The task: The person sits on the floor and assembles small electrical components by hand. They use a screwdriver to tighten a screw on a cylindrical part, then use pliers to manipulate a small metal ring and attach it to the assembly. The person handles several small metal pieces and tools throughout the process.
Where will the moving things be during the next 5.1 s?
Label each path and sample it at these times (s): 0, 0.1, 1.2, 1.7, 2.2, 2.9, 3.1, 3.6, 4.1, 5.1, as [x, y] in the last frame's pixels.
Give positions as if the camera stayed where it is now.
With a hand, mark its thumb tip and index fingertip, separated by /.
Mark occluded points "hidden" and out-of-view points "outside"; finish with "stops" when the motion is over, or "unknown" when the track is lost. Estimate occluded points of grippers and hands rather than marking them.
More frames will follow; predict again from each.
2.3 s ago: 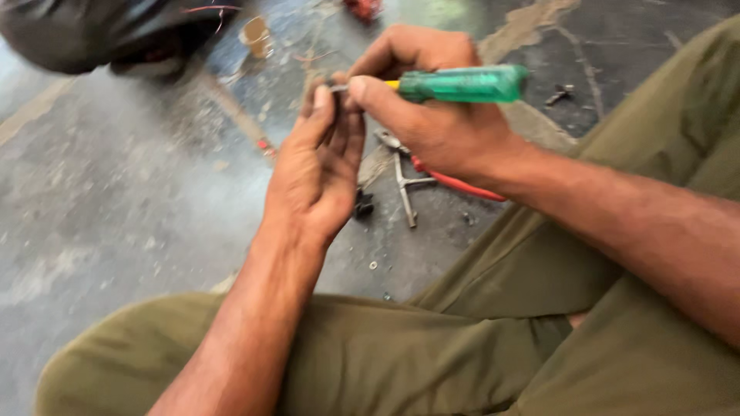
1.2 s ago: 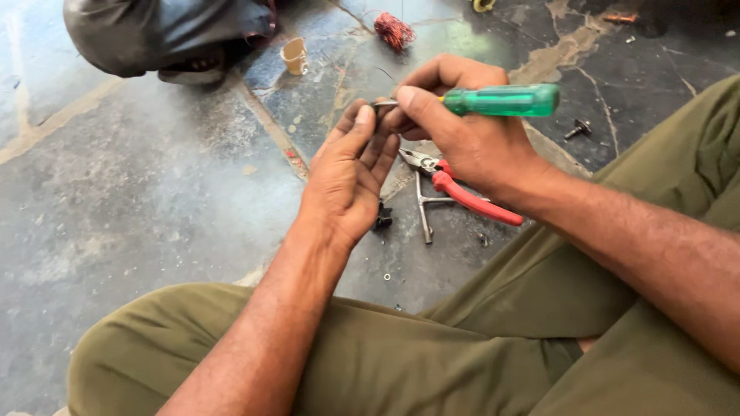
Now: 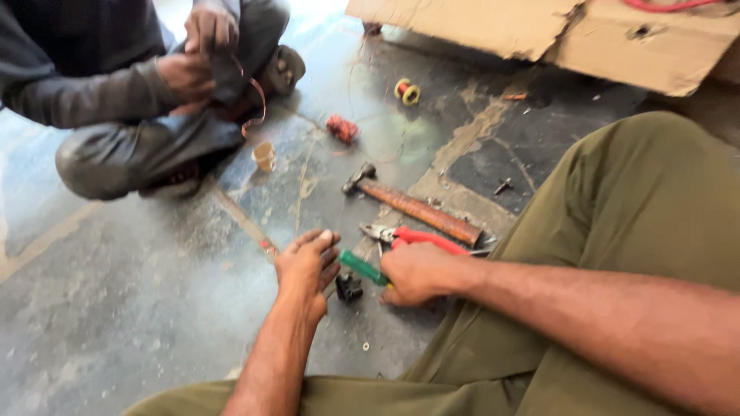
green-handled screwdriver: [376, 276] [379, 273] [398, 302] stops
small orange cylindrical part with metal cap: hidden hidden hidden [364, 209] [375, 176] [423, 123] [401, 155] [346, 237] hidden hidden
left hand: [327, 234]/[323, 229] [330, 238]/[328, 234] [378, 265]/[358, 235] [351, 257]/[319, 232] [300, 259]/[300, 244] [334, 242]/[322, 227] [360, 240]/[342, 216] [351, 243]/[340, 241] [361, 278]/[356, 271] [357, 259]/[355, 258]
right hand: [384, 301]/[401, 286] [387, 295]/[403, 282] [373, 267]/[370, 258] [367, 200]/[368, 210] [381, 164]/[382, 178] [423, 118]/[427, 124] [363, 216]/[366, 217] [344, 227]/[353, 224] [429, 277]/[401, 211] [560, 134]/[587, 89]

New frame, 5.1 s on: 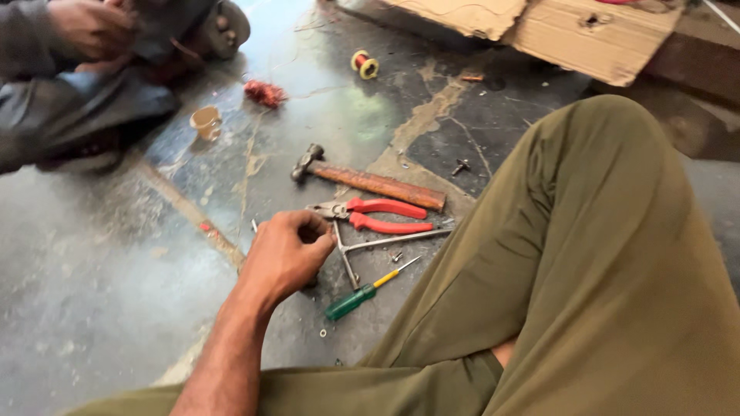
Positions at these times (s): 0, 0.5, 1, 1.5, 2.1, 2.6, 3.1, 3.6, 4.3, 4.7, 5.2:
flat metal file: hidden hidden hidden hidden [266, 287] [292, 321] [304, 302] [304, 302] [311, 300] [309, 306] [319, 293]
small orange cylindrical part with metal cap: hidden hidden hidden hidden hidden hidden [309, 248] [307, 232] hidden hidden hidden
left hand: [325, 238]/[322, 238] [329, 234]/[322, 233] [307, 238]/[300, 233] [293, 276]/[293, 267] [202, 295]/[196, 269] [209, 286]/[205, 263] [307, 266]/[294, 260] [275, 271]/[245, 252] [297, 340]/[272, 357] [306, 337]/[281, 357] [305, 335]/[281, 354]
right hand: [532, 119]/[557, 77] [535, 115]/[555, 74] [572, 51]/outside [449, 86]/[440, 12] [312, 267]/[300, 218] [336, 291]/[308, 271] [312, 237]/[311, 232] [315, 228]/[312, 228] [325, 277]/[333, 264] [333, 274]/[331, 262] [334, 270]/[336, 260]

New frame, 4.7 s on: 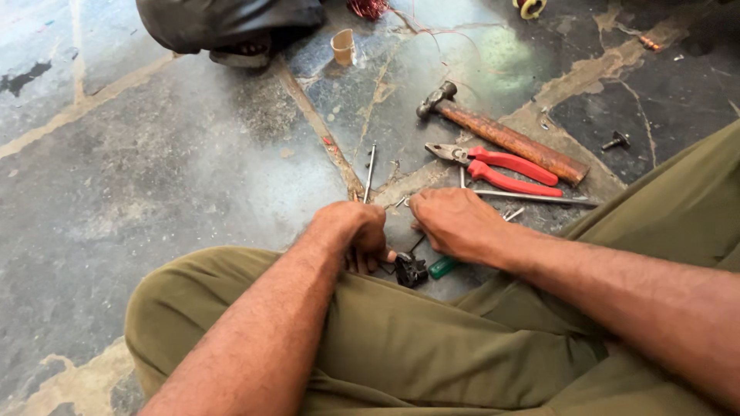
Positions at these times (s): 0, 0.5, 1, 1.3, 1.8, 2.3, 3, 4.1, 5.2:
flat metal file: [404, 235] [414, 226] [415, 222] [414, 224] [415, 221] [411, 227] [408, 232] [421, 221] [409, 237]
right hand: [435, 210]/[436, 198] [437, 207]/[441, 197] [440, 197]/[446, 190] [445, 200]/[456, 196] [434, 201]/[446, 193] [435, 198]/[441, 189] [431, 211]/[440, 198] [444, 198]/[455, 195] [428, 208]/[438, 195]

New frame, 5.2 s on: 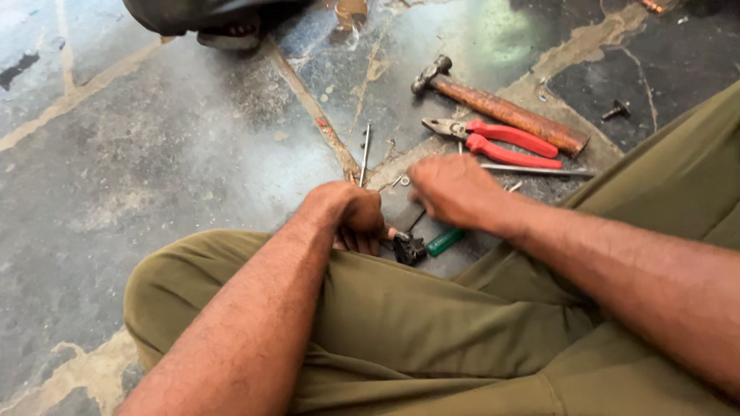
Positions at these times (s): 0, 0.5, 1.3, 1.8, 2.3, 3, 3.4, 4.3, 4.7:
flat metal file: [406, 214] [418, 201] [419, 193] [417, 195] [414, 197] [413, 203] [407, 215] [417, 195] [420, 196]
small orange cylindrical part with metal cap: hidden [416, 124] [429, 85] hidden hidden hidden hidden [419, 109] [435, 64]
right hand: [424, 183]/[433, 169] [417, 129]/[422, 145] [435, 77]/[437, 92] [441, 165]/[453, 156] [439, 178]/[445, 170] [432, 180]/[440, 172] [432, 183]/[431, 173] [425, 108]/[424, 123] [447, 53]/[434, 81]

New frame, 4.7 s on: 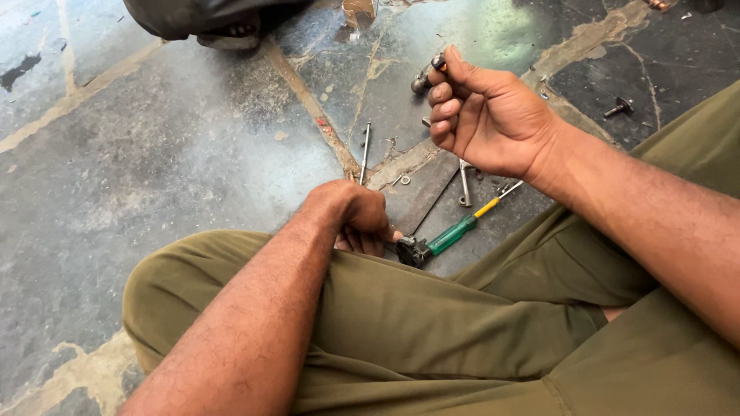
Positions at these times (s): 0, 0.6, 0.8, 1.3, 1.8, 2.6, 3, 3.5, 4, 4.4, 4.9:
flat metal file: [424, 196] [411, 216] [410, 214] [420, 203] [421, 197] [415, 202] [410, 210] [418, 201] [412, 208] [407, 214] [419, 199]
small orange cylindrical part with metal cap: [441, 64] [431, 119] [428, 134] [423, 164] [422, 133] hidden hidden hidden hidden hidden hidden
right hand: [453, 52]/[440, 81] [415, 192]/[423, 183] [424, 193]/[432, 184] [418, 165]/[425, 166] [427, 138]/[427, 135] [435, 178]/[442, 170] [431, 185]/[437, 178] [446, 175]/[454, 171] [437, 186]/[443, 179] [429, 183]/[434, 174] [444, 172]/[456, 166]

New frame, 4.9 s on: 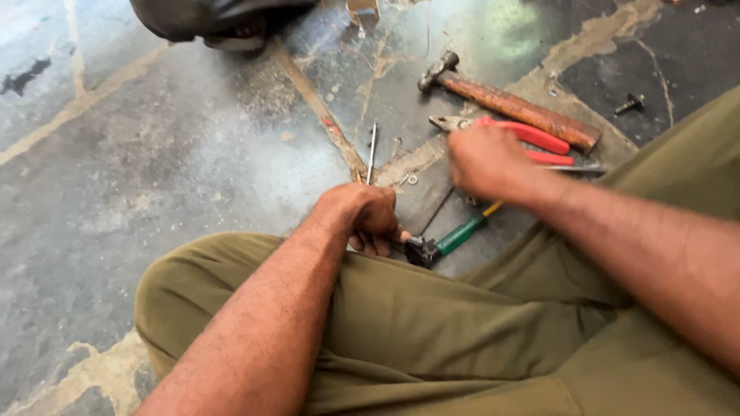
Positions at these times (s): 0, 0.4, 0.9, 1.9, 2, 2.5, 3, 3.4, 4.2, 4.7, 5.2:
flat metal file: [427, 202] [423, 206] [414, 220] [416, 215] [415, 206] [413, 221] [418, 209] [426, 201] [432, 198] [425, 197] [414, 213]
left hand: [407, 241]/[383, 253] [407, 245]/[380, 255] [405, 245]/[381, 254] [403, 243]/[379, 254] [404, 242]/[381, 254] [406, 239]/[381, 252] [407, 241]/[382, 250] [403, 242]/[378, 239] [405, 213]/[378, 230] [413, 231]/[383, 231] [408, 230]/[386, 232]
right hand: [452, 175]/[463, 169] [446, 191]/[454, 183] [437, 193]/[441, 188] [430, 187]/[431, 178] [431, 188]/[439, 181] [435, 195]/[429, 180] [435, 196]/[435, 188] [442, 162]/[446, 158] unknown

